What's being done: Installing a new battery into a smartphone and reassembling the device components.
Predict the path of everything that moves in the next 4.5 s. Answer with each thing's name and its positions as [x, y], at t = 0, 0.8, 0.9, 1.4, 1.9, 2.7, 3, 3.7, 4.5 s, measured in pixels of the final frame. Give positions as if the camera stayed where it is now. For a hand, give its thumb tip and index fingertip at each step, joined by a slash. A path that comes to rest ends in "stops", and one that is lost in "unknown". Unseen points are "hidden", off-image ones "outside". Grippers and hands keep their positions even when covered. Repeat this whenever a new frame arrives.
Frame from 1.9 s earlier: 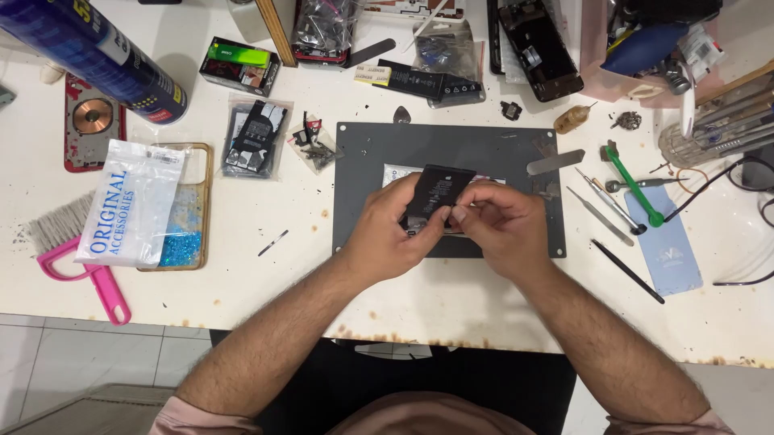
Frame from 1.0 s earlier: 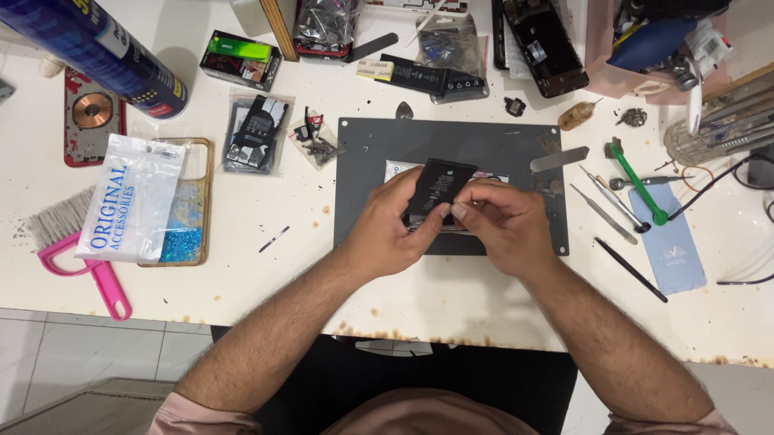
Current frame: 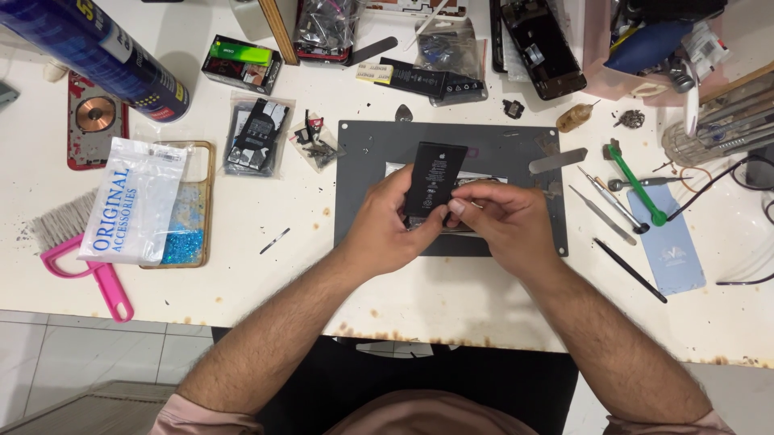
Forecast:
black phone battery: [435, 181] [437, 186] [437, 187] [432, 178] [434, 174] [452, 209] stops
opened smartphone chassis: [450, 222] [450, 222] [450, 222] [450, 222] [450, 222] [451, 203] stops
left hand: [444, 208]/[444, 177] [438, 208]/[445, 180] [440, 209]/[448, 180] [443, 208]/[445, 177] [432, 190]/[433, 159] [428, 230]/[430, 189] [425, 236]/[428, 195] [422, 233]/[426, 196] [421, 230]/[422, 197]
right hand: [455, 208]/[451, 198] [453, 209]/[449, 202] [454, 210]/[450, 203] [456, 210]/[453, 196] [468, 194]/[466, 179] [480, 200]/[473, 187] [486, 194]/[477, 180] [492, 189]/[486, 174] [468, 205]/[463, 192]

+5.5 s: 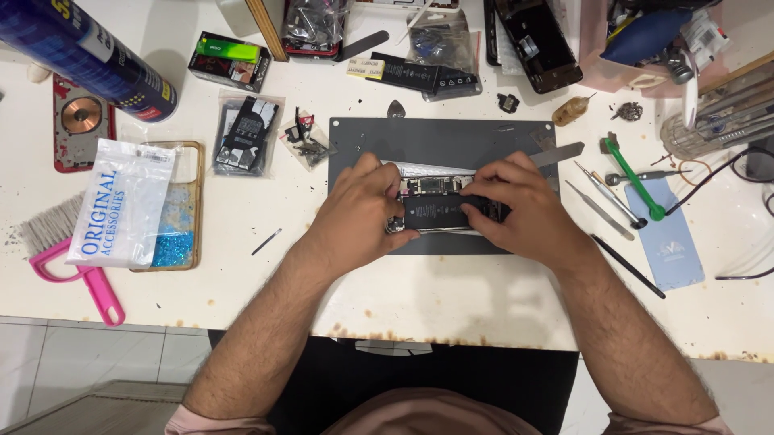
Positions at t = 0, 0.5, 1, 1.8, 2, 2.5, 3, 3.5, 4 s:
black phone battery: [444, 211] [444, 210] [446, 209] [446, 209] [446, 209] [446, 209] [447, 214] [444, 172] [440, 189]
opened smartphone chassis: [443, 204] [443, 203] [444, 202] [444, 202] [444, 202] [444, 202] [443, 204] [449, 161] [450, 183]
left hand: [407, 236]/[398, 216] [406, 233]/[400, 212] [406, 235]/[399, 208] [404, 229]/[399, 208] [404, 232]/[400, 209] [405, 229]/[401, 206] [409, 231]/[404, 203] [444, 194]/[443, 153] [440, 202]/[447, 162]
right hand: [465, 207]/[462, 192] [464, 208]/[464, 192] [480, 243]/[475, 167] [471, 235]/[460, 181] [472, 236]/[460, 182] [473, 237]/[463, 183] [470, 250]/[468, 178] [425, 232]/[468, 164] [480, 218]/[476, 144]

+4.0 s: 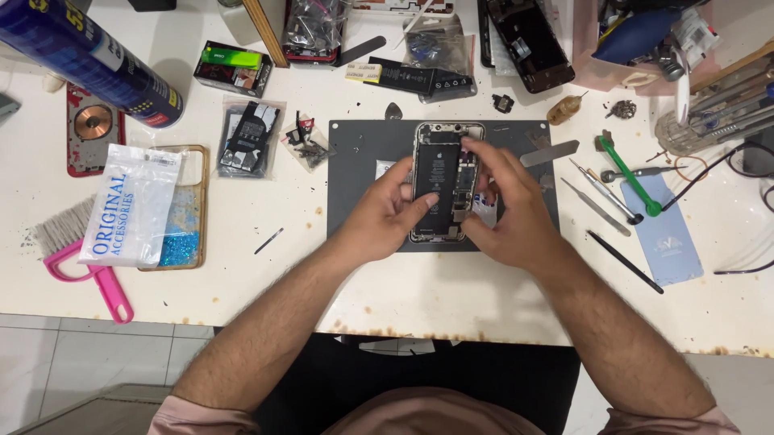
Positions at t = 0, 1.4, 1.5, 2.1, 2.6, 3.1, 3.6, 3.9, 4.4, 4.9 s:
right hand: [476, 215]/[469, 142] [469, 205]/[454, 151] [469, 200]/[455, 150] [462, 200]/[454, 152] [468, 199]/[469, 147] [472, 210]/[454, 151] [475, 217]/[454, 152] [474, 215]/[453, 153] [464, 204]/[455, 156] [461, 209]/[454, 158]

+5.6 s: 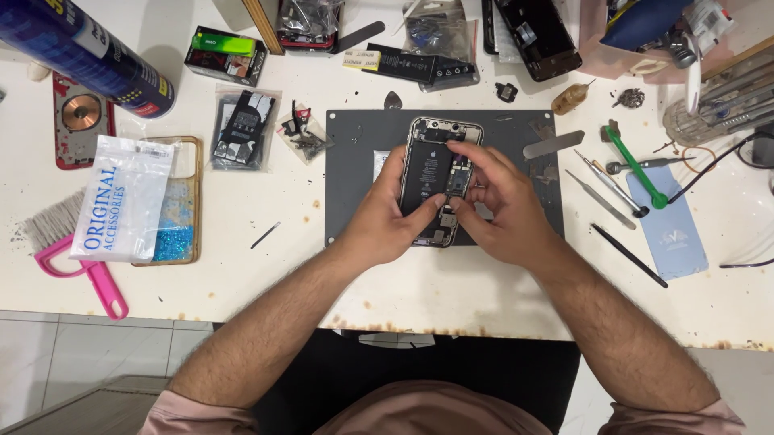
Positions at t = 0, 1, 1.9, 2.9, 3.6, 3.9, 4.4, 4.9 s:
opened smartphone chassis: [438, 180] [445, 177] [433, 169] stops
left hand: [436, 197]/[431, 151] [407, 178]/[425, 144] [402, 161]/[413, 124] [404, 162]/[420, 117] [408, 164]/[426, 121] [409, 165]/[427, 121] [404, 161]/[416, 122] [403, 160]/[413, 124]
right hand: [460, 200]/[454, 146] [470, 208]/[459, 142] [464, 206]/[450, 133] [462, 158]/[463, 139] [461, 155]/[461, 139] [460, 158]/[460, 140] [456, 155]/[454, 140] [457, 153]/[453, 130]

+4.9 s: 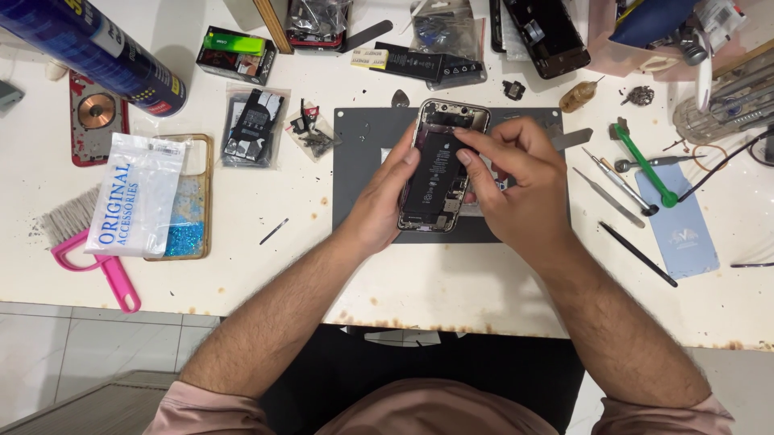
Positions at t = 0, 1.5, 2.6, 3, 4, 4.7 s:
black phone battery: [432, 176] [432, 173] [422, 163] stops
left hand: [411, 155]/[421, 120] [438, 179]/[427, 116] [427, 167]/[406, 103] [429, 169]/[409, 106] [429, 172]/[407, 107] [430, 179]/[406, 111]
right hand: [466, 148]/[462, 125] [471, 158]/[453, 132] [447, 181]/[444, 135] [446, 183]/[446, 136] [446, 180]/[444, 138] [444, 188]/[443, 142]

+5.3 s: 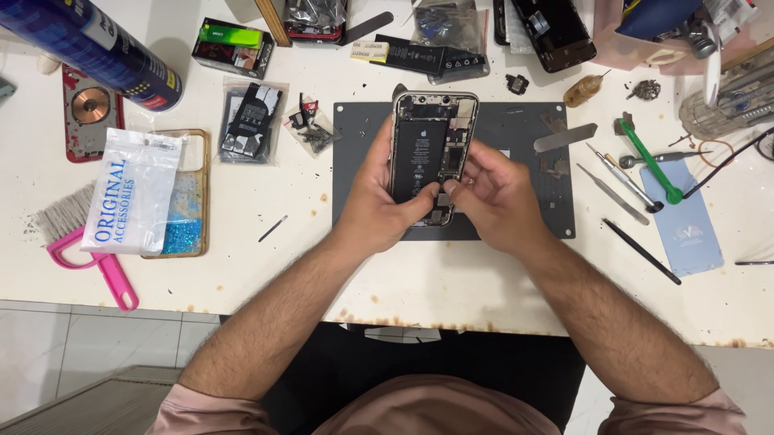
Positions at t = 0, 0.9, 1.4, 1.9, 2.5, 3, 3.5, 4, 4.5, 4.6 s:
black phone battery: [418, 166] [421, 165] [420, 165] [429, 173] stops
opened smartphone chassis: [431, 157] [432, 158] [431, 158] [439, 164] [442, 166] stops
left hand: [435, 192]/[405, 112] [425, 164]/[409, 106] [424, 162]/[410, 106] [417, 155]/[421, 113] [422, 161]/[430, 118] [425, 163]/[428, 115] [427, 161]/[431, 116] [422, 155]/[433, 115] stops
right hand: [444, 183]/[443, 136] [445, 180]/[440, 139] [444, 178]/[440, 136] [470, 147]/[474, 123] [472, 150]/[474, 132] [471, 149]/[471, 134] [471, 143]/[477, 133] [477, 161]/[462, 134] [477, 171]/[461, 136] [478, 170]/[460, 137]

